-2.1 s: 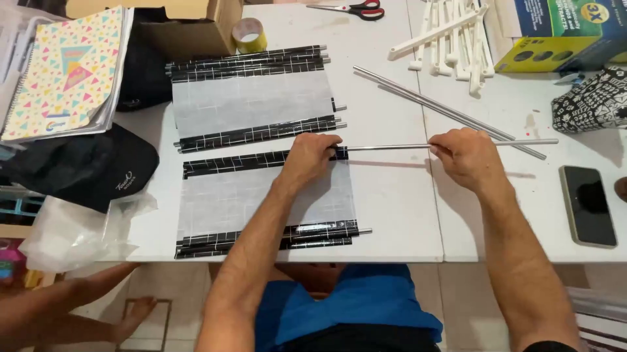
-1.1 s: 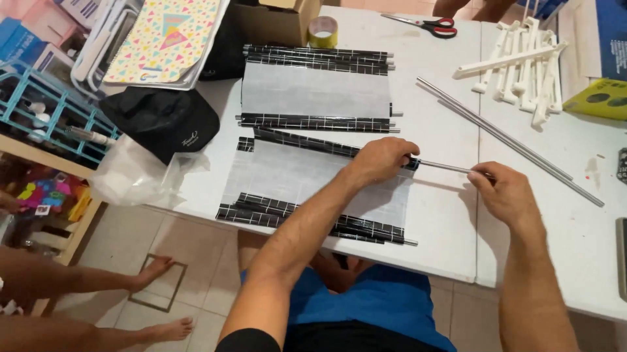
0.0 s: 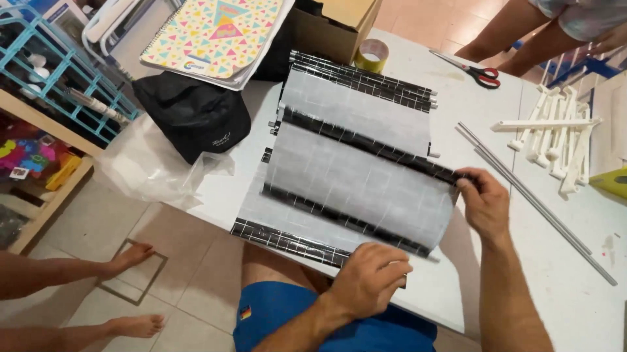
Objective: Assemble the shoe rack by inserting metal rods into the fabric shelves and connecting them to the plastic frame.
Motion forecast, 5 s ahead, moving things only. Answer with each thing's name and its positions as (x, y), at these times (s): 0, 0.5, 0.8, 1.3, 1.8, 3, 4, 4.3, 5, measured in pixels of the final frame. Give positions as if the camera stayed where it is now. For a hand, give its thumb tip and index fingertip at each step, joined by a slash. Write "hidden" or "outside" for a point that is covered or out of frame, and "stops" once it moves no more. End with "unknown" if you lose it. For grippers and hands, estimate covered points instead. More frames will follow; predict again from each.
grey fabric shelf with black edges: (361, 182) (359, 122) (363, 137) stops
grey fabric shelf with black edges: (299, 223) (328, 216) (323, 221) (323, 221) (323, 221) (300, 230) (302, 230) (303, 231) (328, 242)
metal rod: (524, 187) (524, 187) (524, 187) (524, 187) (530, 192) (518, 306) (525, 309) (510, 304) (459, 257)
left hand: (402, 279)/(408, 270) (362, 276)/(367, 265) (365, 280)/(365, 271) (371, 280)/(367, 274) (371, 287)/(368, 278) (382, 230)/(395, 231) (382, 229)/(398, 229) (384, 230)/(400, 229) (431, 241)/(435, 241)
right hand: (463, 181)/(459, 173) (430, 121)/(446, 97) (457, 233)/(461, 222) (586, 311)/(588, 305) (535, 211)/(533, 210) (515, 314)/(517, 304) (520, 313)/(520, 305) (514, 315)/(513, 304) (448, 261)/(454, 235)

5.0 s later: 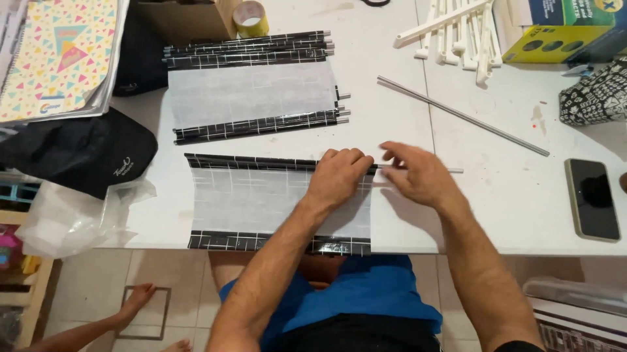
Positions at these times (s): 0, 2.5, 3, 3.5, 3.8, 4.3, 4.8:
grey fabric shelf with black edges: (279, 203) (270, 168) (253, 164) (258, 166) (263, 174) (267, 177) (289, 188)
metal rod: (463, 115) (448, 169) (450, 212) (457, 214) (451, 214) (400, 219) (397, 212)
left hand: (364, 163)/(370, 163) (335, 212)/(334, 210) (313, 208)/(318, 203) (321, 212)/(322, 209) (332, 217)/(331, 215) (337, 221)/(345, 207) (357, 223)/(359, 223)
right hand: (384, 176)/(381, 149) (459, 224)/(447, 220) (442, 222)/(440, 209) (437, 221)/(436, 210) (422, 217)/(420, 208) (412, 227)/(404, 215) (409, 225)/(411, 200)

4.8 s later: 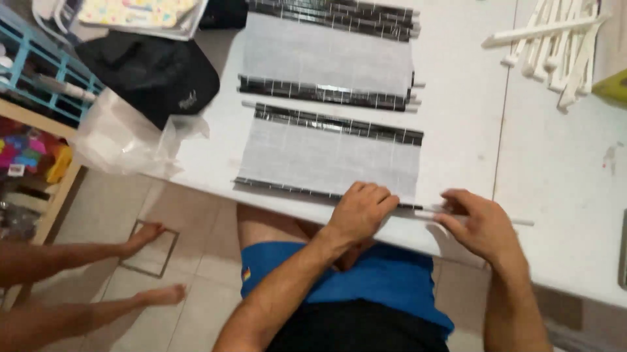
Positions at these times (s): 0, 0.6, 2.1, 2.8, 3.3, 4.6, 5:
grey fabric shelf with black edges: (331, 159) (350, 177) (358, 180) (354, 179) (355, 186) stops
left hand: (389, 210)/(390, 210) (418, 233)/(417, 224) (283, 178)/(306, 209) (273, 179)/(302, 210) (286, 195)/(356, 177) (415, 266)/(457, 238) (338, 213)/(395, 202)
right hand: (438, 226)/(445, 202) (437, 215)/(440, 203) (434, 198)/(436, 206) (436, 201)/(439, 206) (364, 206)/(359, 183) (478, 172)/(535, 148) (400, 211)/(395, 199)

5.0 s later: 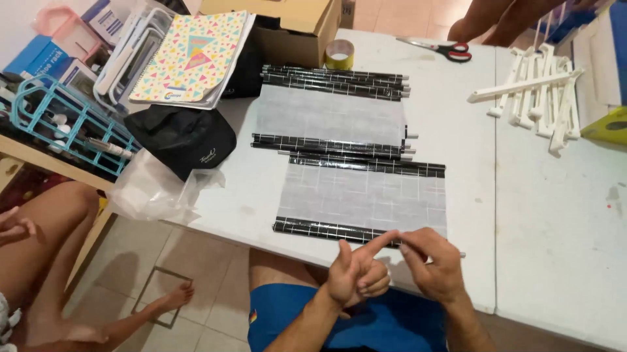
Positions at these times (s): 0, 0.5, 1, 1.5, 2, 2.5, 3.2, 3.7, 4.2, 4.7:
left hand: (344, 244)/(400, 233) (290, 228)/(328, 192) (289, 265)/(326, 208) (315, 269)/(349, 200) (389, 259)/(413, 191) (468, 289)/(473, 234) (381, 328)/(435, 257) (359, 285)/(380, 257) (302, 246)/(300, 210) (321, 240)/(318, 230)
right hand: (407, 242)/(401, 229) (399, 234)/(400, 204) (354, 260)/(347, 235) (365, 248)/(383, 204) (423, 252)/(436, 207) (477, 241)/(459, 238) (415, 232)/(401, 252) (407, 234)/(401, 238) (492, 259)/(481, 229) (500, 258)/(484, 227)

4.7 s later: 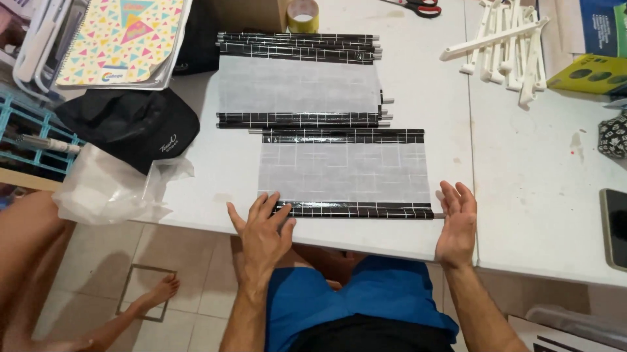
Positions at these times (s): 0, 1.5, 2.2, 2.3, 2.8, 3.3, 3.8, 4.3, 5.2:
left hand: (294, 220)/(290, 210) (233, 171)/(236, 170) (233, 173)/(237, 172) (232, 176)/(237, 175) (234, 183)/(237, 181) (234, 180)/(237, 178) (235, 182)/(237, 180) (230, 191)/(232, 190) (232, 192)/(230, 186)
right hand: (477, 215)/(459, 185) (451, 157)/(459, 145) (451, 155)/(455, 144) (452, 157)/(455, 145) (456, 159)/(457, 148) (451, 156)/(453, 146) (448, 155)/(451, 145) (453, 165)/(455, 155) (441, 175)/(447, 164)

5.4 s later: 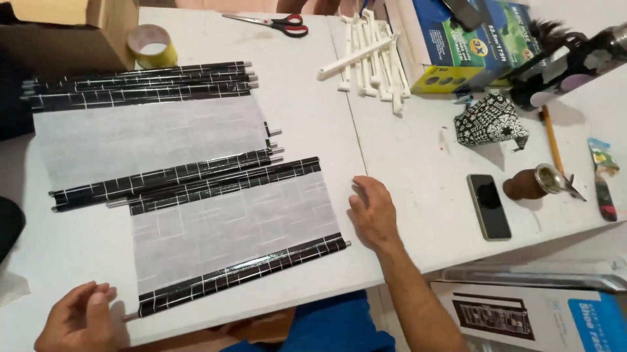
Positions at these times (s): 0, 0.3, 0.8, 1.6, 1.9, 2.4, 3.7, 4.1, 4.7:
grey fabric shelf with black edges: (236, 233) (236, 233) (222, 251) (150, 142) (145, 140) (142, 153) (227, 159) (205, 184) (166, 120)
stack of fabric shelves with rods: (150, 132) (150, 132) (150, 132) (147, 131) (143, 130) (138, 144) (231, 146) (212, 166) (162, 109)
left hand: (94, 294)/(94, 286) (105, 288)/(100, 280) (100, 295)/(98, 284) (88, 287)/(72, 277) (88, 288)/(75, 275) (83, 292)/(72, 279) (87, 281)/(89, 271) (85, 272)/(86, 264) (82, 266)/(86, 264)
right hand: (350, 197)/(351, 180) (329, 201)/(334, 178) (298, 178)/(289, 168) (221, 95)/(216, 76) (201, 106)/(202, 76) (209, 100)/(209, 83) (337, 118)/(335, 100) (321, 126)/(318, 113) (235, 76)/(231, 60)

